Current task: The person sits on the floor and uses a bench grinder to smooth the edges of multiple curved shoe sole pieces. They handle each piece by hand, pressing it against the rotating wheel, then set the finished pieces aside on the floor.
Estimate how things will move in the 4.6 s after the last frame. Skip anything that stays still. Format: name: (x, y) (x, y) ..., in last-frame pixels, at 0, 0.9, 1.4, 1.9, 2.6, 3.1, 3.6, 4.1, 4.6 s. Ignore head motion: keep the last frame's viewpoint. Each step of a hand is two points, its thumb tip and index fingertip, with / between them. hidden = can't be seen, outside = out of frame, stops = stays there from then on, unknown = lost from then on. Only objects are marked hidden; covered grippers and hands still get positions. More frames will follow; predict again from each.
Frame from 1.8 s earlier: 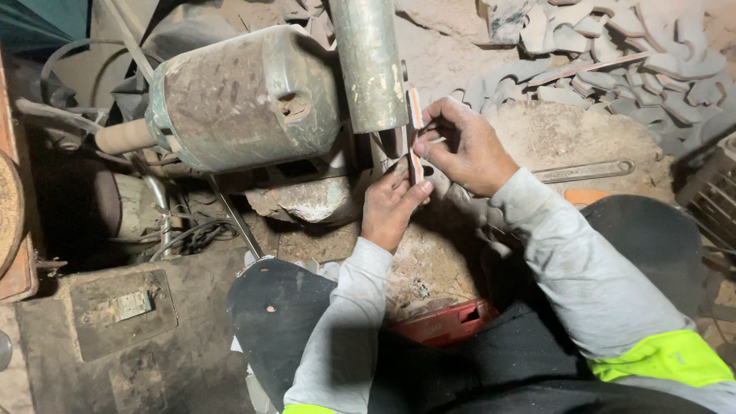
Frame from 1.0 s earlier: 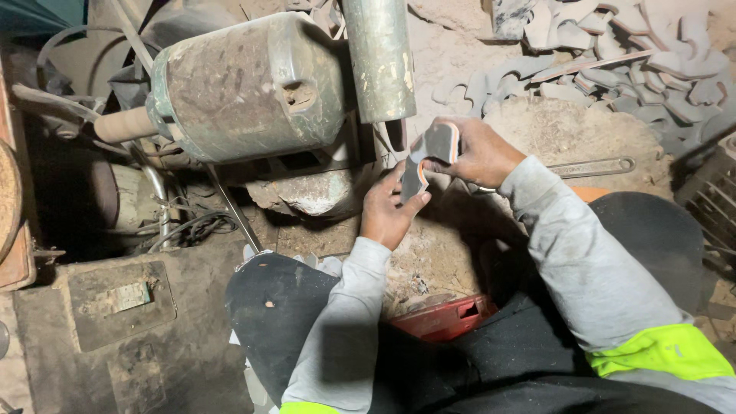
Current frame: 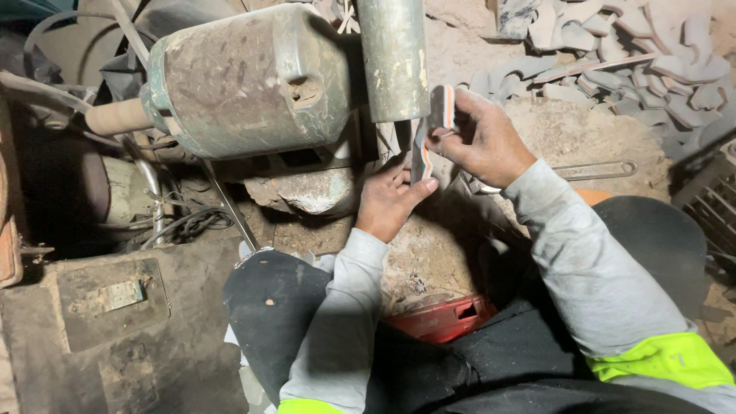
curved gray sole piece with orange-striped edge: (428, 136) (416, 147) (419, 162) (418, 164) (415, 156) (417, 164) (418, 173) (421, 180) (420, 245)
left hand: (433, 184)/(427, 158) (425, 183)/(422, 157) (424, 214)/(411, 186) (428, 207)/(428, 188) (423, 192)/(429, 179) (427, 210)/(410, 182) (429, 212)/(428, 197) (384, 210)/(378, 181) (390, 222)/(377, 217)
right hand: (434, 141)/(429, 113) (421, 144)/(428, 120) (423, 177)/(423, 163) (420, 161)/(426, 150) (418, 147)/(428, 140) (427, 170)/(425, 159) (421, 164)/(426, 158) (458, 195)/(443, 174) (451, 201)/(452, 193)

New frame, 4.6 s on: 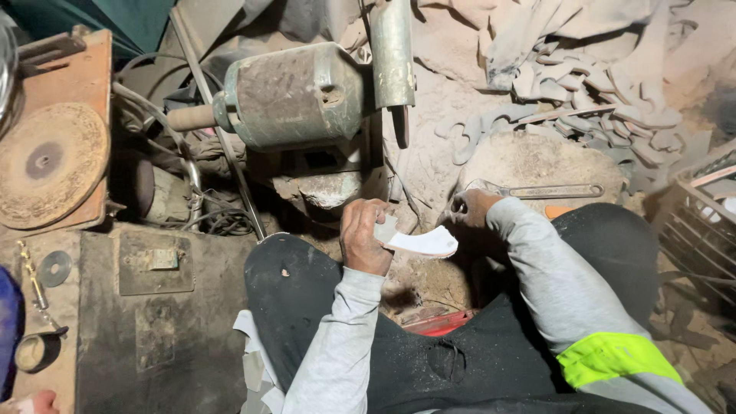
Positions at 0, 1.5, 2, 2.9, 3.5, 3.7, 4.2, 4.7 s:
curved gray sole piece with orange-striped edge: (416, 241) (412, 172) (411, 200) hidden hidden hidden hidden hidden
bunch of curved gray sole pieces: hidden hidden hidden hidden hidden hidden (580, 118) (567, 130)
left hand: (392, 222)/(381, 214) (427, 208)/(415, 178) (414, 236)/(396, 208) (269, 353)/(249, 352) (374, 247)/(364, 238) (420, 299)/(430, 275) (407, 306)/(401, 291) (412, 314)/(403, 296)
right hand: (447, 216)/(449, 212) (418, 173)/(420, 155) (424, 204)/(421, 192) (447, 215)/(448, 199) (473, 155)/(478, 141) (518, 114)/(526, 108) (558, 106)/(571, 101) (555, 122)/(561, 128)

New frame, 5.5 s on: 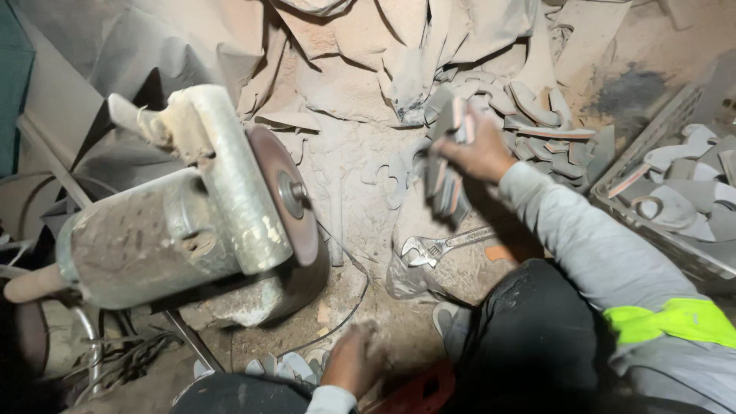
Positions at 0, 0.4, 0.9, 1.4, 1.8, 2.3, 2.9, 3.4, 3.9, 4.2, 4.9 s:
bunch of curved gray sole pieces: (449, 155) (366, 309) (369, 340) stops
small bunch of curved gray sole pieces: hidden (454, 148) (454, 148) (453, 158) (437, 155) (413, 159) (361, 296) hidden hidden hidden hidden
curved gray sole piece with orange-striped edge: hidden hidden hidden hidden hidden hidden hidden (361, 232) (349, 232) (346, 230) (351, 235)
left hand: (382, 348)/(370, 320) (357, 312)/(341, 306) (376, 356)/(365, 336) (384, 361)/(373, 341) (378, 367)/(366, 347) (378, 350)/(362, 328) (364, 325)/(347, 309) (366, 279)/(365, 267) (355, 274)/(368, 273) (348, 271)/(364, 270) (359, 280)/(370, 277)
right hand: (438, 147)/(459, 110) (369, 303)/(358, 250) (457, 150)/(461, 133) (462, 178)/(442, 135) (457, 159)/(451, 145) (446, 169)/(437, 145) (379, 307)/(377, 282) (359, 215)/(362, 217) (349, 217)/(353, 219) (343, 214)/(349, 214) (347, 220)/(353, 219)

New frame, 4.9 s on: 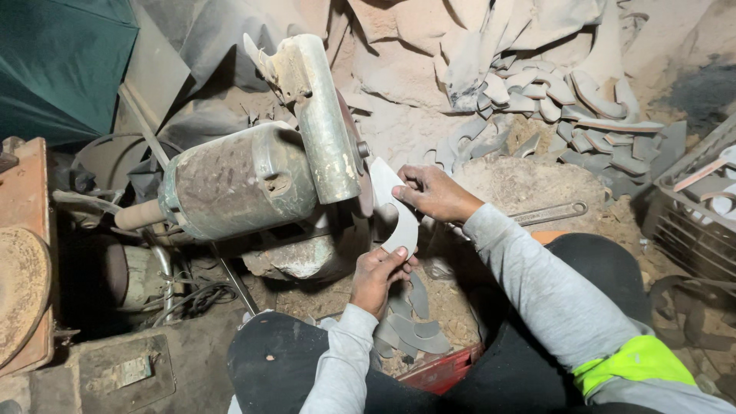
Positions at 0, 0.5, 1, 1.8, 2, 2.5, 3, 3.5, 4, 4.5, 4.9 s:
curved gray sole piece with orange-striped edge: (398, 208) (392, 202) (418, 202) (420, 199) (418, 198) (403, 202) (399, 212) (397, 205) (399, 213) (400, 217) (395, 196)
left hand: (403, 250)/(412, 250) (388, 240)/(403, 239) (460, 240)/(466, 241) (473, 232)/(479, 231) (467, 232)/(473, 232) (401, 243)/(388, 227) (421, 236)/(428, 230) (418, 227)/(429, 221) (421, 239)/(433, 231) (422, 242)/(433, 235) (415, 219)/(424, 214)
right hand: (396, 193)/(401, 193) (387, 180)/(392, 181) (401, 189)/(401, 185) (402, 191)/(404, 186) (400, 186)/(404, 178) (404, 188)/(409, 180) (395, 188)/(400, 185) (391, 176)/(400, 174) (390, 186)/(403, 184) (391, 191)/(403, 192) (385, 168)/(396, 167)

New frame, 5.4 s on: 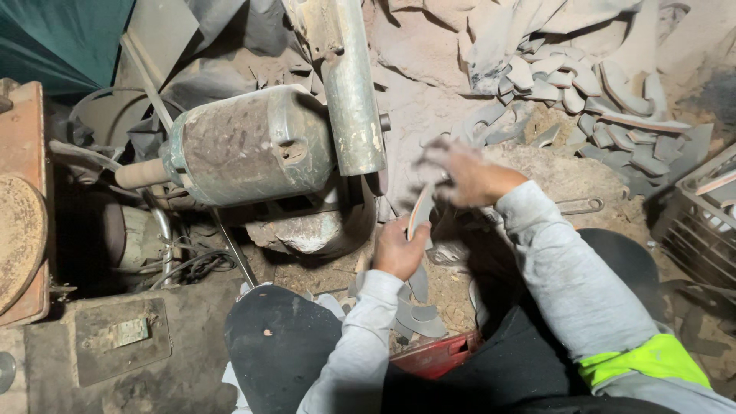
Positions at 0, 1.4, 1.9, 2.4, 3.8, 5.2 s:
curved gray sole piece with orange-striped edge: (421, 209) (429, 166) (426, 184) (445, 157) (401, 167) (415, 183)
left hand: (426, 224)/(425, 219) (458, 213)/(467, 224) (462, 227)/(453, 217) (464, 159)/(497, 147) (424, 210)/(432, 210) (434, 223)/(437, 216)
right hand: (430, 199)/(419, 167) (413, 158)/(416, 151) (422, 185)/(432, 175) (409, 166)/(423, 167) (404, 160)/(412, 153) (430, 175)/(427, 180)

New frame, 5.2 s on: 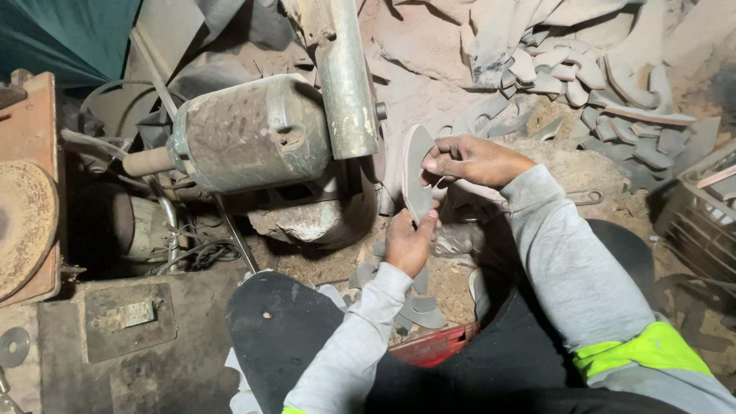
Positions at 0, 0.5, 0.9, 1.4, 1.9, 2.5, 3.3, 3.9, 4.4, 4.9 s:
curved gray sole piece with orange-striped edge: (415, 175) (400, 158) (406, 172) (424, 176) (421, 183) (417, 176) (418, 176) (403, 164) (395, 152) (395, 158)
left hand: (434, 215)/(437, 207) (423, 185)/(431, 190) (441, 204)/(450, 204) (410, 225)/(391, 189) (415, 225)/(395, 201) (423, 226)/(426, 204) (422, 220)/(429, 212) (411, 207)/(399, 186) (404, 197)/(401, 188) (402, 200)/(397, 184)
right hand: (429, 166)/(427, 172) (400, 150)/(407, 151) (406, 173)/(413, 172) (433, 190)/(414, 173) (438, 175)/(416, 159) (438, 173)/(427, 162) (424, 175)/(423, 175) (409, 179)/(409, 162) (398, 170)/(401, 145) (397, 173)/(399, 148)

